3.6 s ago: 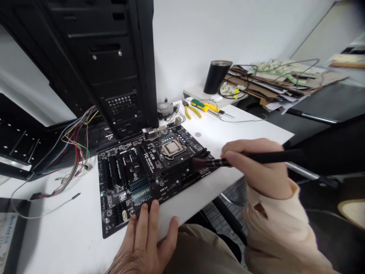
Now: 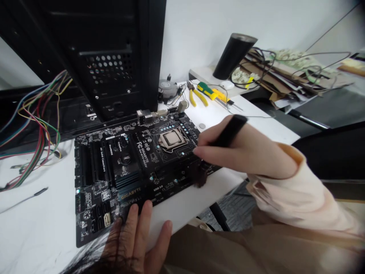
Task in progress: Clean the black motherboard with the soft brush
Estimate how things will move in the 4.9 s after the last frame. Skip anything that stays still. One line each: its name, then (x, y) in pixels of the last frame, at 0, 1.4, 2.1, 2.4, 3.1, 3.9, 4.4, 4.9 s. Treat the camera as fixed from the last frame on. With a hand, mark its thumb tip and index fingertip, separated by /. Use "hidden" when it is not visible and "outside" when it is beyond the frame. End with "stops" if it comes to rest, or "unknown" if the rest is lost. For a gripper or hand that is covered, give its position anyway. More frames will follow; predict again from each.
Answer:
black-handled soft brush: (219, 145) (202, 146) (261, 135) (265, 142) (260, 151) (275, 120) (275, 125) (269, 123)
left hand: (155, 236)/(168, 223) (153, 241)/(167, 222) (152, 243)/(166, 221) (155, 241)/(166, 222) (154, 243)/(165, 222) (160, 237)/(168, 223) (160, 234)/(169, 222) (154, 239)/(168, 222)
right hand: (195, 149)/(211, 161) (169, 151)/(182, 162) (229, 127)/(230, 139) (242, 136)/(240, 147) (247, 144)/(239, 152) (299, 109)/(275, 116) (260, 134)/(278, 119) (263, 133)/(273, 121)

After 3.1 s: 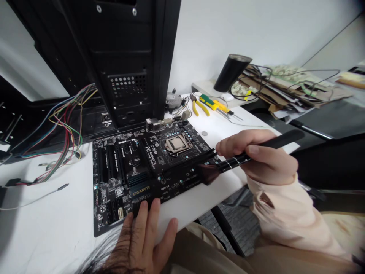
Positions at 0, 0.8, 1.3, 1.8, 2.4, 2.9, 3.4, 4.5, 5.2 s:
black-handled soft brush: (252, 153) (270, 129) (270, 133) (264, 132) (208, 203) (221, 206) (223, 209) (212, 153) (211, 242)
left hand: (162, 237)/(172, 219) (167, 233)/(174, 221) (167, 231)/(175, 220) (162, 233)/(174, 220) (165, 237)/(174, 219) (166, 237)/(168, 222) (166, 239)/(168, 223) (163, 233)/(168, 219) (161, 237)/(166, 220)
right hand: (242, 148)/(236, 154) (290, 120)/(269, 126) (258, 141)/(272, 128) (260, 140)/(267, 130) (201, 205)/(196, 207) (207, 212)/(210, 219) (210, 218)/(214, 227) (197, 160)/(196, 160) (230, 250)/(246, 263)

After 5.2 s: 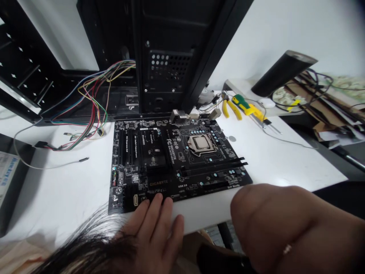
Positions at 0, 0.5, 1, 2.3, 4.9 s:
black-handled soft brush: (242, 263) (218, 240) (290, 131) (293, 114) (263, 181)
left hand: (175, 235)/(179, 218) (176, 239)/(181, 219) (174, 223)/(181, 211) (167, 212)/(180, 201) unknown
right hand: outside (230, 261)/(237, 268) (228, 136)/(224, 135) (269, 113)/(264, 108) (255, 179)/(250, 175)

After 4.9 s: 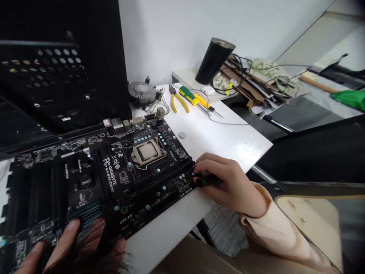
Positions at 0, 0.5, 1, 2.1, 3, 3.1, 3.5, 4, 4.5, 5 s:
black-handled soft brush: (206, 180) (205, 177) (204, 176) (205, 175) (202, 174) (201, 174) (201, 175) (201, 175) (207, 190) (204, 187)
right hand: (201, 178)/(195, 178) (202, 177)/(195, 179) (198, 175)/(194, 180) (195, 176)/(197, 179) (192, 175)/(193, 178) (193, 175)/(193, 178) (193, 176)/(193, 178) (193, 176)/(193, 180) (199, 183)/(190, 182) (200, 181)/(190, 181)

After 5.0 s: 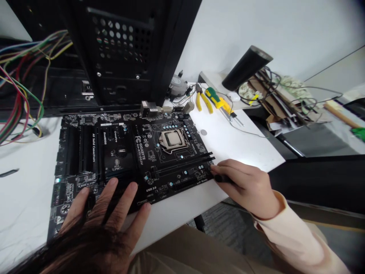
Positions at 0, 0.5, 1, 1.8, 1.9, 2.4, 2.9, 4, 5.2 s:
black-handled soft brush: (223, 178) (218, 181) (217, 183) (217, 181) (216, 181) (244, 171) (193, 182) (172, 151) (161, 152)
left hand: (133, 236)/(148, 208) (132, 234)/(149, 206) (133, 231)/(148, 207) (136, 230)/(149, 207) (138, 229)/(149, 207) (141, 234)/(148, 206) (147, 242)/(151, 204) (137, 221)/(149, 206) (140, 219)/(149, 206)
right hand: (220, 173)/(209, 171) (218, 176)/(208, 172) (216, 176)/(209, 172) (215, 177)/(213, 179) (215, 177)/(213, 179) (228, 169)/(219, 158) (192, 215)/(188, 192) (160, 148)/(159, 153) (157, 151)/(145, 149)

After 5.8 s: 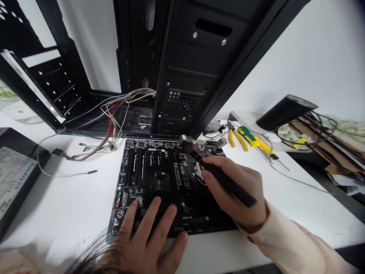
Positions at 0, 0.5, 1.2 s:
black-handled soft brush: (217, 173) (202, 176) (207, 180)
right hand: (204, 170)/(202, 162) (195, 173)/(190, 168) (197, 176)/(192, 177)

